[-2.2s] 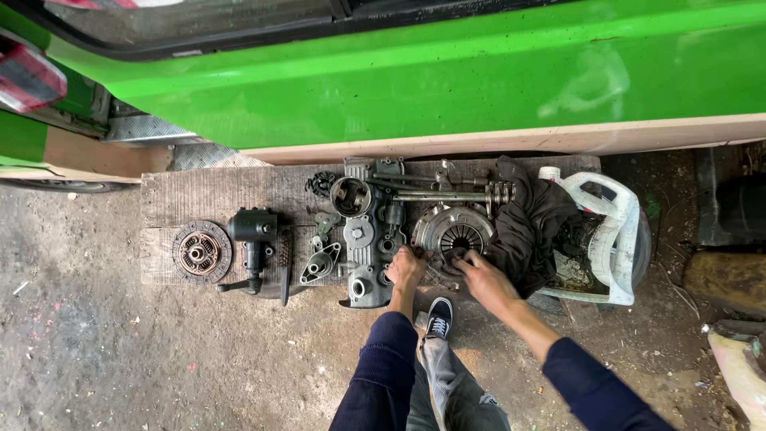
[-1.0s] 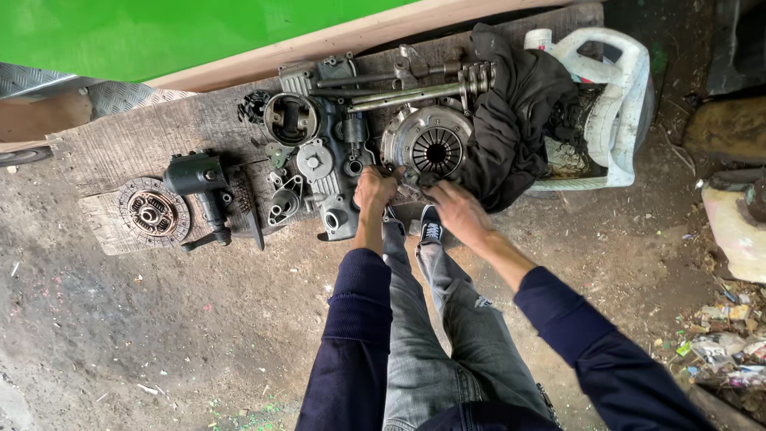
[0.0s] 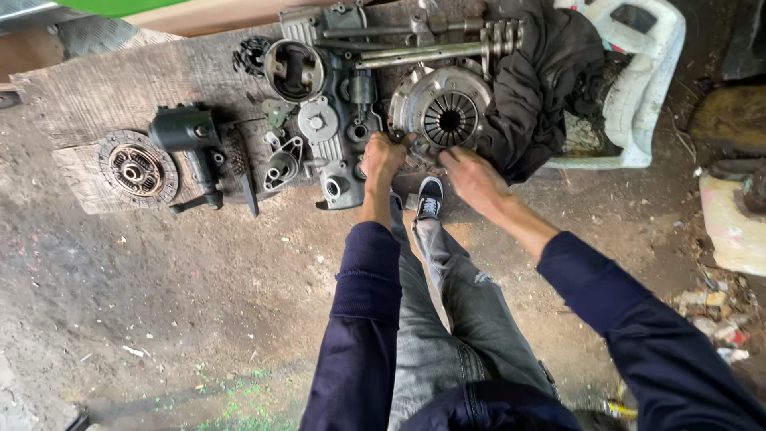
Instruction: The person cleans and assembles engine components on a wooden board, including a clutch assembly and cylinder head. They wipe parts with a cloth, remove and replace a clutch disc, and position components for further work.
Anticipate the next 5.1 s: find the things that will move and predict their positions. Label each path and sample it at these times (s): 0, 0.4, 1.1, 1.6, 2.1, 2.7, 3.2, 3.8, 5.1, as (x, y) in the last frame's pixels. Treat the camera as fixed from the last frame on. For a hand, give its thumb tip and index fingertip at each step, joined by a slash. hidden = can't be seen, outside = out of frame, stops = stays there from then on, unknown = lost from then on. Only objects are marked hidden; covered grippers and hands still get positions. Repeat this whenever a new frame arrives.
dark grey cloth: (535, 86) (538, 92) (535, 93) (544, 77) (544, 73) (541, 74) (539, 79) (536, 80) (538, 86)
left hand: (415, 138)/(388, 147) (419, 141)/(393, 146) (387, 133)/(373, 140) (403, 97)/(389, 96) (406, 102)/(397, 101) (408, 105)/(400, 108) (404, 108)/(396, 110) (402, 110)/(390, 113) (397, 111)/(390, 112)
right hand: (456, 177)/(446, 163) (454, 176)/(449, 157) (444, 172)/(443, 158) (490, 127)/(493, 119) (482, 117)/(481, 96) (462, 88)/(465, 84) (472, 105)/(474, 89) (480, 135)/(485, 129) (465, 158)/(469, 153)

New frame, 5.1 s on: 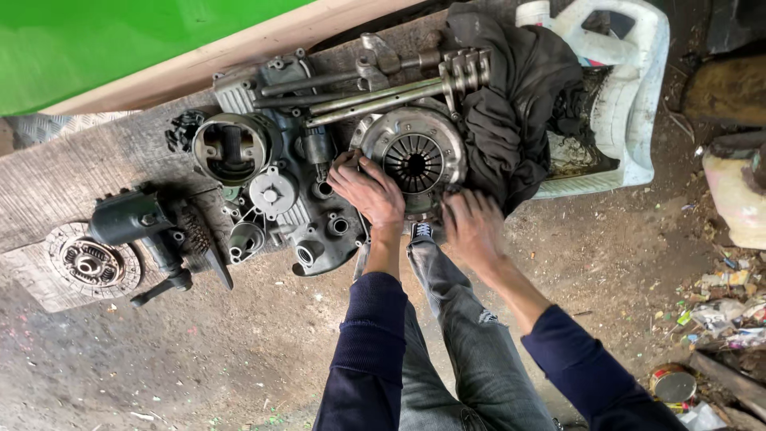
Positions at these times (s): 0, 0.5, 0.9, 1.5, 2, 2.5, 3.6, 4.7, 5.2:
left hand: (363, 157)/(356, 158) (373, 165)/(358, 161) (369, 164)/(361, 158) (374, 164)/(354, 159) (374, 168)/(362, 160) (372, 163)/(360, 158) (377, 166)/(360, 158) (368, 161)/(334, 157) (362, 161)/(346, 156)
right hand: (446, 193)/(450, 189) (459, 170)/(465, 172) (453, 193)/(458, 187) (451, 157)/(462, 149) (450, 183)/(458, 184) (447, 166)/(460, 149) (458, 161)/(462, 150) (446, 203)/(448, 192) (461, 177)/(465, 172)

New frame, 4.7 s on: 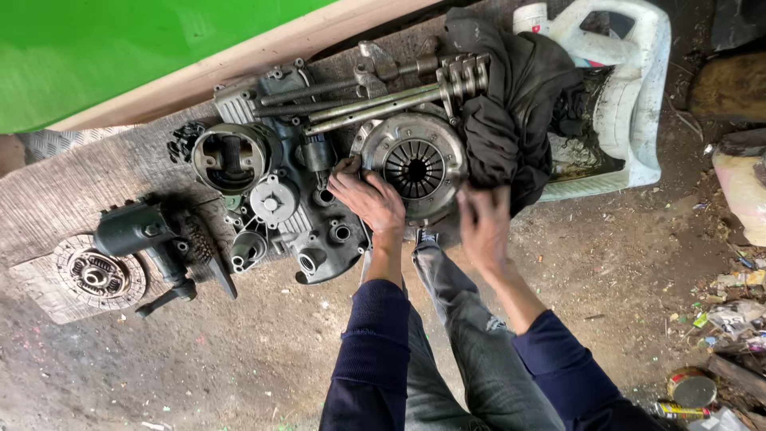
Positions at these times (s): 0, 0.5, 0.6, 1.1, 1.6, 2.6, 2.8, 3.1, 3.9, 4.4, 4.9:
dark grey cloth: (512, 110) (512, 107) (505, 115) (507, 119) (512, 119) (502, 134) (521, 128) (530, 125) (521, 150) (521, 133) (513, 123)
left hand: (369, 167)/(335, 164) (363, 167)/(347, 163) (361, 166)/(344, 164) (362, 165)/(354, 161) (361, 165)/(349, 158) (414, 270)/(406, 262) (410, 267)/(397, 255) (399, 265)/(387, 256) (382, 180)/(371, 189) (369, 183)/(357, 185) (390, 188)/(337, 193)
right hand: (449, 208)/(450, 197) (462, 182)/(466, 177) (440, 223)/(443, 217) (451, 210)/(454, 207) (461, 185)/(464, 175) (406, 200)/(385, 191) (450, 221)/(427, 209) (482, 227)/(477, 214) (433, 242)/(408, 214) (496, 245)/(487, 217) (492, 226)/(499, 197)

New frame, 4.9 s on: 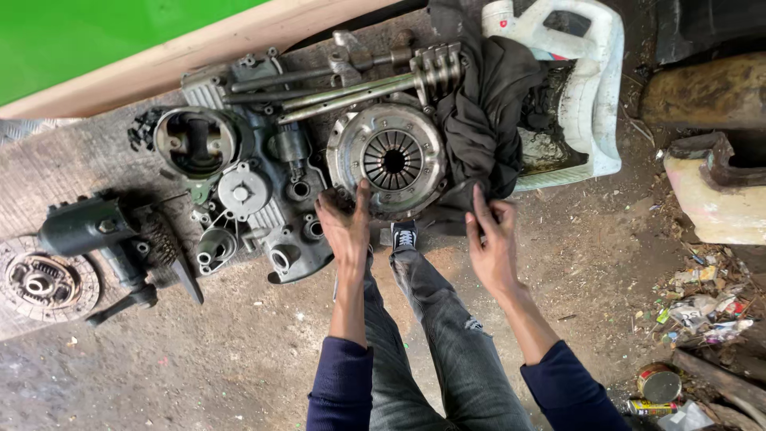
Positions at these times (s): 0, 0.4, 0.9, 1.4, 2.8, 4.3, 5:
silver clutch pressure plate: (390, 160) (403, 172) (408, 174) (396, 205) outside (44, 288) (80, 278)
dark grey cloth: (485, 120) (484, 117) (486, 108) (483, 112) (444, 140) (422, 151) (422, 151)
left hand: (367, 184)/(312, 192) (379, 215)/(366, 229) (392, 216)/(366, 202) (386, 224)/(354, 224) (17, 286)/outside (47, 292)/(60, 296) (87, 294)/(100, 305)
right hand: (468, 221)/(473, 191) (457, 226)/(464, 195) (458, 220)/(469, 188) (457, 217)/(465, 184) (447, 200)/(453, 160) (49, 294)/(37, 234) (57, 294)/(68, 229)

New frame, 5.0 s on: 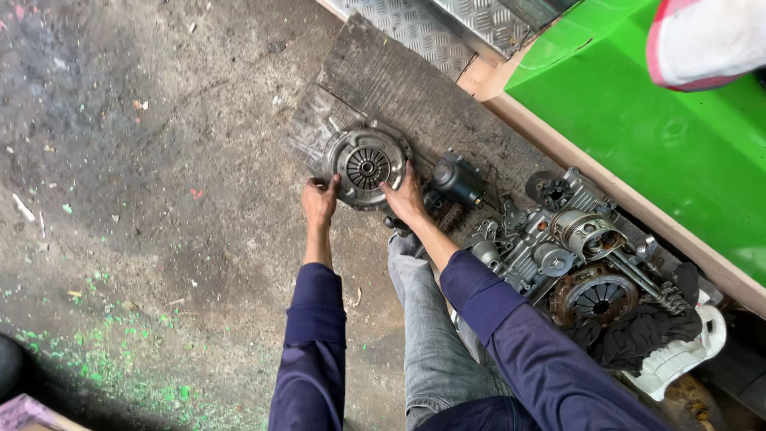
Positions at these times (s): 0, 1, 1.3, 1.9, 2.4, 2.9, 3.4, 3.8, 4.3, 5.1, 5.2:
dark grey cloth: (640, 332) (640, 332) (640, 332) (649, 343) (670, 335) (646, 325) (652, 329) (638, 321) (651, 326) stops
left hand: (342, 170)/(325, 176) (363, 175)/(331, 181) (421, 176)/(414, 159) (554, 288)/(554, 281) (566, 291)/(563, 270) (579, 274)/(580, 255) (566, 269)/(574, 252) (560, 267)/(569, 251) stops
right hand: (371, 177)/(411, 145) (367, 177)/(392, 127) (441, 192)/(461, 151) (549, 332)/(584, 317) (597, 324)/(631, 310) (562, 313)/(594, 297) (576, 312)/(600, 295) (568, 302)/(586, 294) (590, 292)/(602, 291) (572, 288)/(586, 277) (579, 290)/(590, 280)

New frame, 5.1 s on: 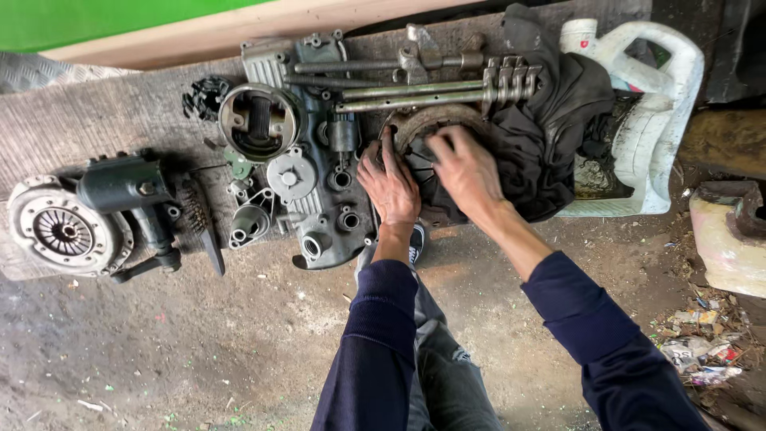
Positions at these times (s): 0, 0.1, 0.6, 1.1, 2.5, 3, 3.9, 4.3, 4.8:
dark grey cloth: (541, 132) (544, 133) (544, 141) (542, 137) (541, 149) (551, 137) (550, 141) (539, 141) (543, 145)
right hand: (436, 163)/(432, 139) (449, 157)/(445, 137) (444, 203)/(429, 187) (423, 170)/(420, 147) (470, 181)/(472, 155) (465, 168)/(461, 136) (449, 148)/(450, 109) (472, 181)/(480, 144) (467, 213)/(472, 179)

